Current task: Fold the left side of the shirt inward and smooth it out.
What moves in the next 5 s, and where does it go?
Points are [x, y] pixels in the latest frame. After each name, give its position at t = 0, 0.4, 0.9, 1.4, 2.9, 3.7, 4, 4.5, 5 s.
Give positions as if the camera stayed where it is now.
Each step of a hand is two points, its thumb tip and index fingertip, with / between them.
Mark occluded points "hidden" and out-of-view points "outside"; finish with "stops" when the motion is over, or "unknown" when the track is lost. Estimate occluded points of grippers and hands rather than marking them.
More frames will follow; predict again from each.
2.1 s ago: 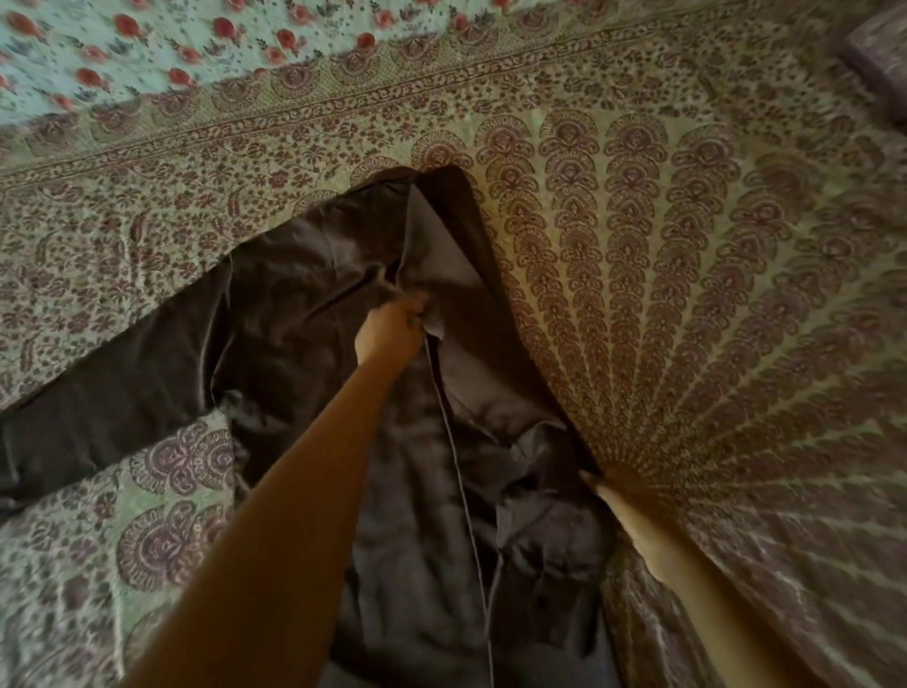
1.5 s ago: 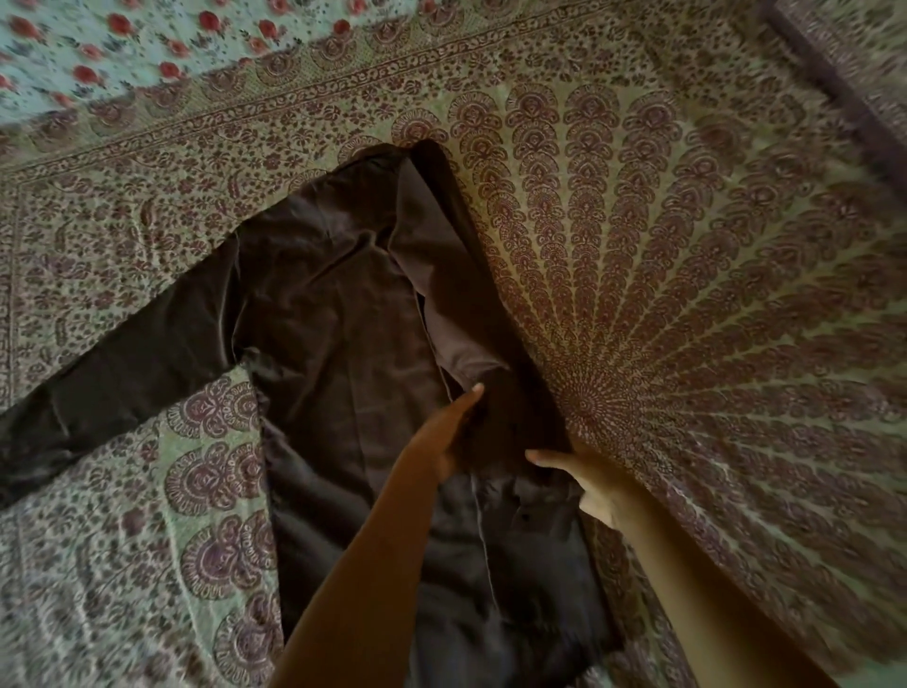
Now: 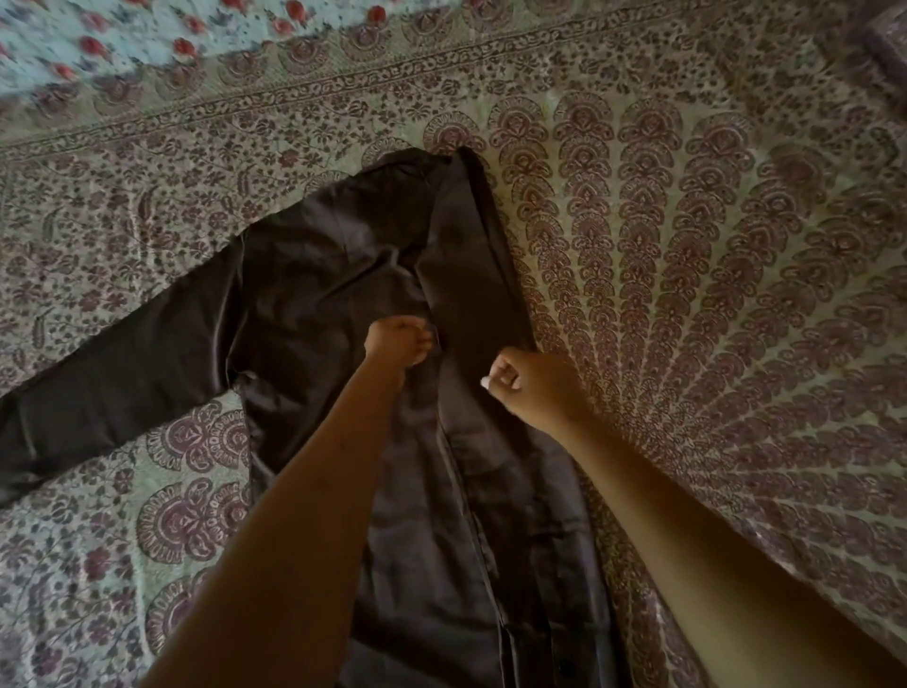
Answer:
dark brown long-sleeved shirt: [411, 426] [411, 408] [422, 435] [409, 412] [406, 409] [400, 420] [398, 416] [387, 409] [391, 416]
left hand: [412, 331]/[423, 325] [437, 290]/[425, 295] [427, 326]/[456, 342] [428, 291]/[433, 291] [391, 310]/[386, 303] [397, 299]/[390, 293] [384, 298]/[379, 296] [447, 375]/[451, 348] [466, 462]/[431, 442]
right hand: [483, 377]/[497, 377] [441, 412]/[458, 405] [474, 407]/[483, 415] [482, 411]/[485, 418] [546, 434]/[552, 407] [442, 187]/[445, 167] [456, 190]/[450, 174] [485, 388]/[485, 367] [554, 515]/[555, 465]

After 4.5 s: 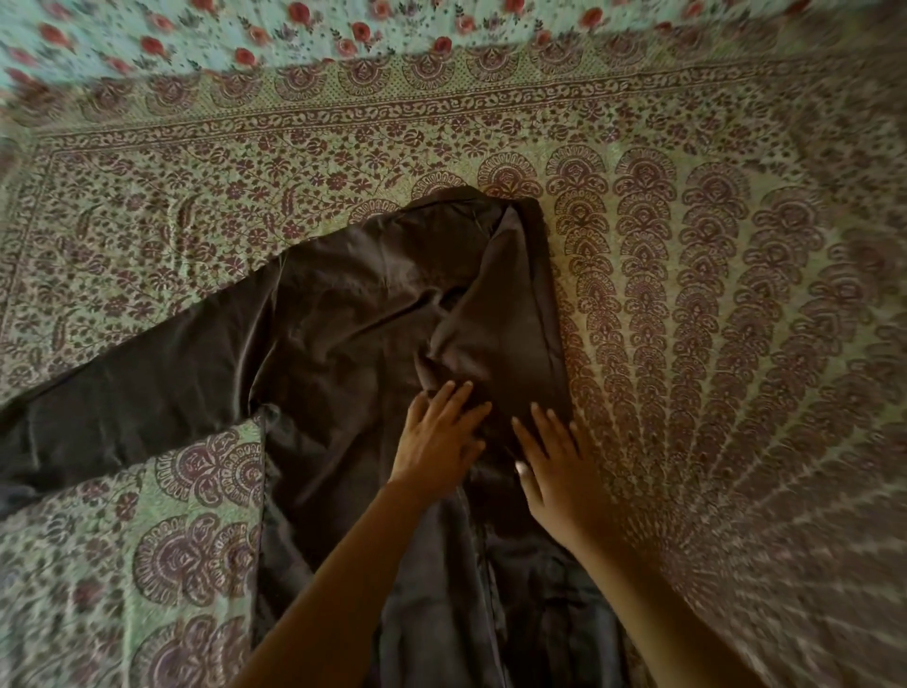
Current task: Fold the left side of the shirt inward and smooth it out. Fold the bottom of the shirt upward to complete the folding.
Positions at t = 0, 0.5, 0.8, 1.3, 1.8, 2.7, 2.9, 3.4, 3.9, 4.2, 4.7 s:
dark brown long-sleeved shirt: [404, 447] [408, 457] [416, 457] [406, 468] [410, 476] [417, 440] [417, 440] [417, 440] [384, 375] [414, 369] [457, 402]
left hand: [482, 436]/[486, 402] [493, 534]/[457, 504] [491, 564]/[462, 564] [493, 679]/outside outside outside outside outside outside outside outside
right hand: [521, 454]/[519, 426] [584, 606]/[590, 549] [602, 640]/[614, 599] outside outside outside outside/[310, 640] outside [40, 484]/[57, 437] [21, 481]/[49, 434] [77, 416]/[109, 403]

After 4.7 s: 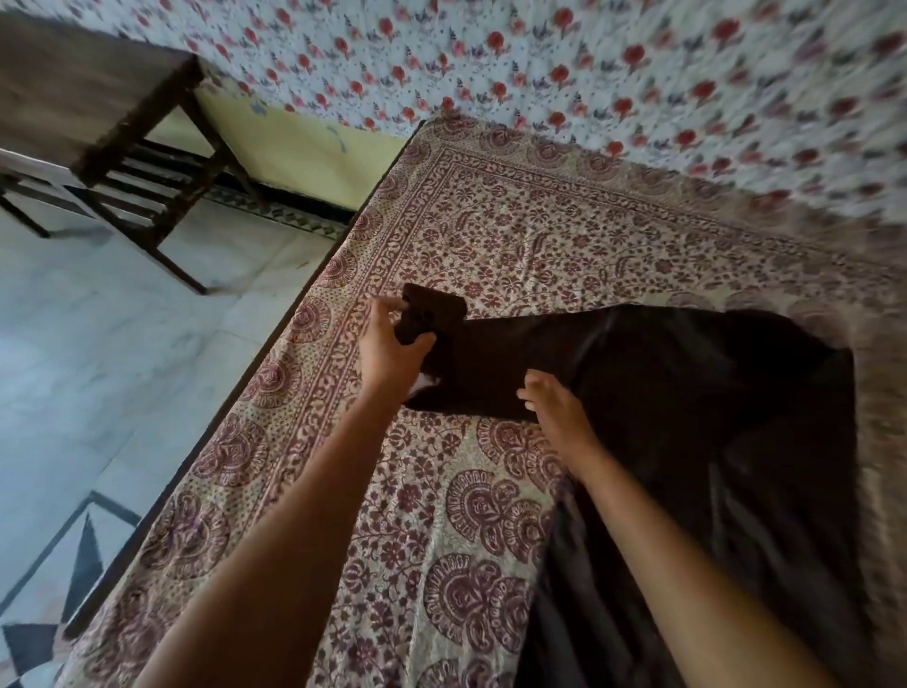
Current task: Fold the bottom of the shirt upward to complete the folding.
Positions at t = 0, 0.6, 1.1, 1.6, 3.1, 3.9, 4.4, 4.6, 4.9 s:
dark brown long-sleeved shirt: [694, 489] [643, 518] [628, 525] [625, 517] [695, 525] [684, 542] [693, 544] stops
left hand: [430, 335]/[408, 307] [831, 383]/[815, 349] [623, 463]/[582, 423] [590, 407]/[583, 391] [668, 415]/[686, 393] [644, 678]/[646, 613] outside outside outside
right hand: [527, 377]/[520, 372] [781, 411]/[794, 381] outside [778, 413]/[817, 404] [713, 324]/[719, 339] [655, 641]/[655, 595] [654, 678]/outside outside outside

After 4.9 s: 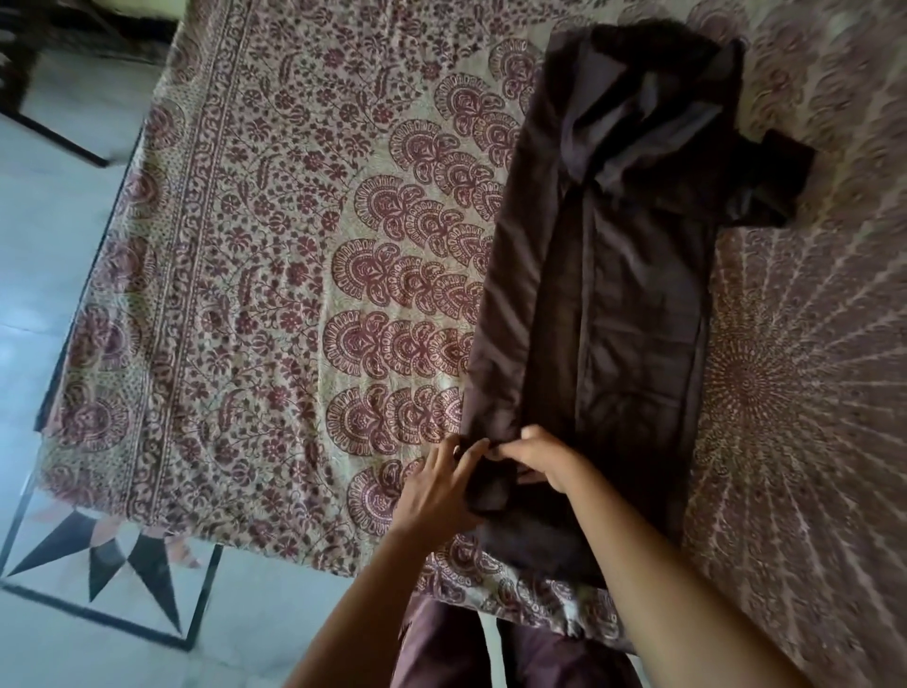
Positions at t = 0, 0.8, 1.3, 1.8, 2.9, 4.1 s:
dark brown long-sleeved shirt: [602, 305] [601, 300] [598, 298] [606, 231] [606, 237] [608, 304]
left hand: [484, 509]/[480, 440] [477, 370]/[495, 336] [498, 305]/[509, 298] [552, 78]/[574, 61] [580, 118]/[580, 93] [507, 387]/[546, 311]
right hand: [484, 454]/[497, 447] [522, 367]/[532, 370] [539, 334]/[549, 349] [637, 85]/[637, 64] [595, 156]/[603, 136] [531, 508]/[548, 518]

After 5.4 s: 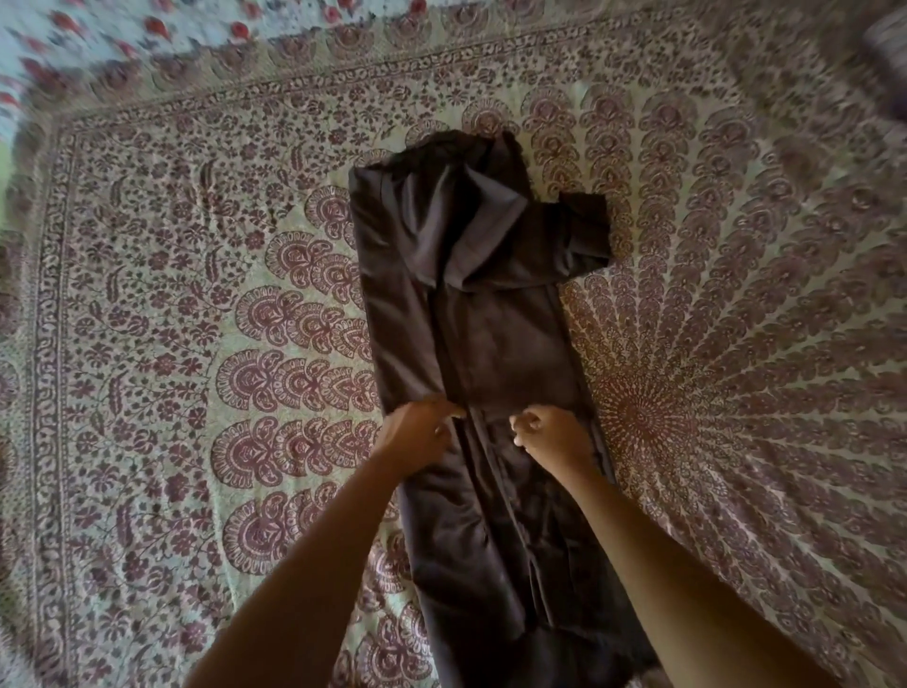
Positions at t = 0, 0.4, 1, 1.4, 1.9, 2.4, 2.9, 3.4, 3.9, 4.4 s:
dark brown long-sleeved shirt: [482, 390] [482, 356] [480, 343] [473, 380] [458, 416] [475, 396] [471, 359] [469, 336] stops
left hand: [444, 424]/[466, 409] [466, 279]/[473, 262] [410, 181]/[447, 200] [370, 355]/[379, 318] [312, 428]/[328, 407] [427, 512]/[425, 507] [360, 248]/[364, 243] [380, 193]/[385, 179] [377, 196]/[365, 180] [386, 209]/[379, 182]
right hand: [516, 417]/[518, 435] [557, 273]/[563, 263] [460, 274]/[448, 260] [402, 311]/[439, 348] [430, 316]/[397, 325] [488, 378]/[478, 358] [463, 264]/[475, 260] [449, 244]/[453, 255] [481, 272]/[479, 254] [474, 253]/[496, 242]

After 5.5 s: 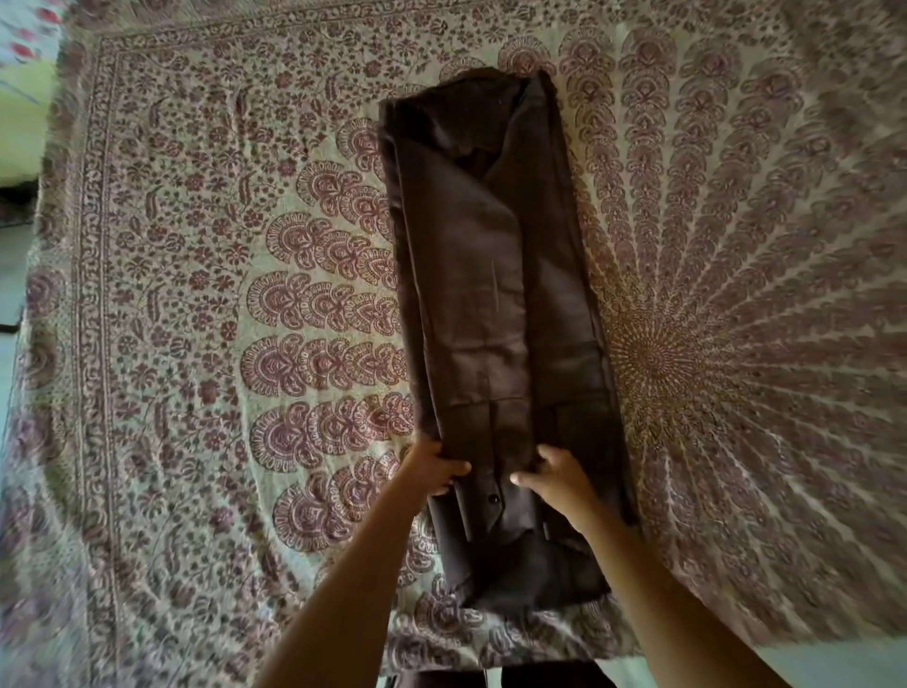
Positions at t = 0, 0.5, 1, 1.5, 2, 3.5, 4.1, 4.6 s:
dark brown long-sleeved shirt: [503, 340] [499, 333] [506, 331] [506, 335] [493, 310] [487, 253] [487, 246] [492, 244]
left hand: [465, 470]/[461, 462] [465, 509]/[457, 495] [464, 503]/[442, 490] [447, 466]/[425, 453] [394, 225]/[401, 217] [408, 130]/[389, 106] [538, 123]/[546, 97] [496, 125]/[500, 123]
right hand: [508, 479]/[515, 470] [522, 518]/[536, 486] [528, 516]/[551, 513] [519, 477]/[549, 485] [494, 271]/[497, 274] [443, 217]/[455, 189] [521, 165]/[540, 144] [528, 199]/[547, 177]

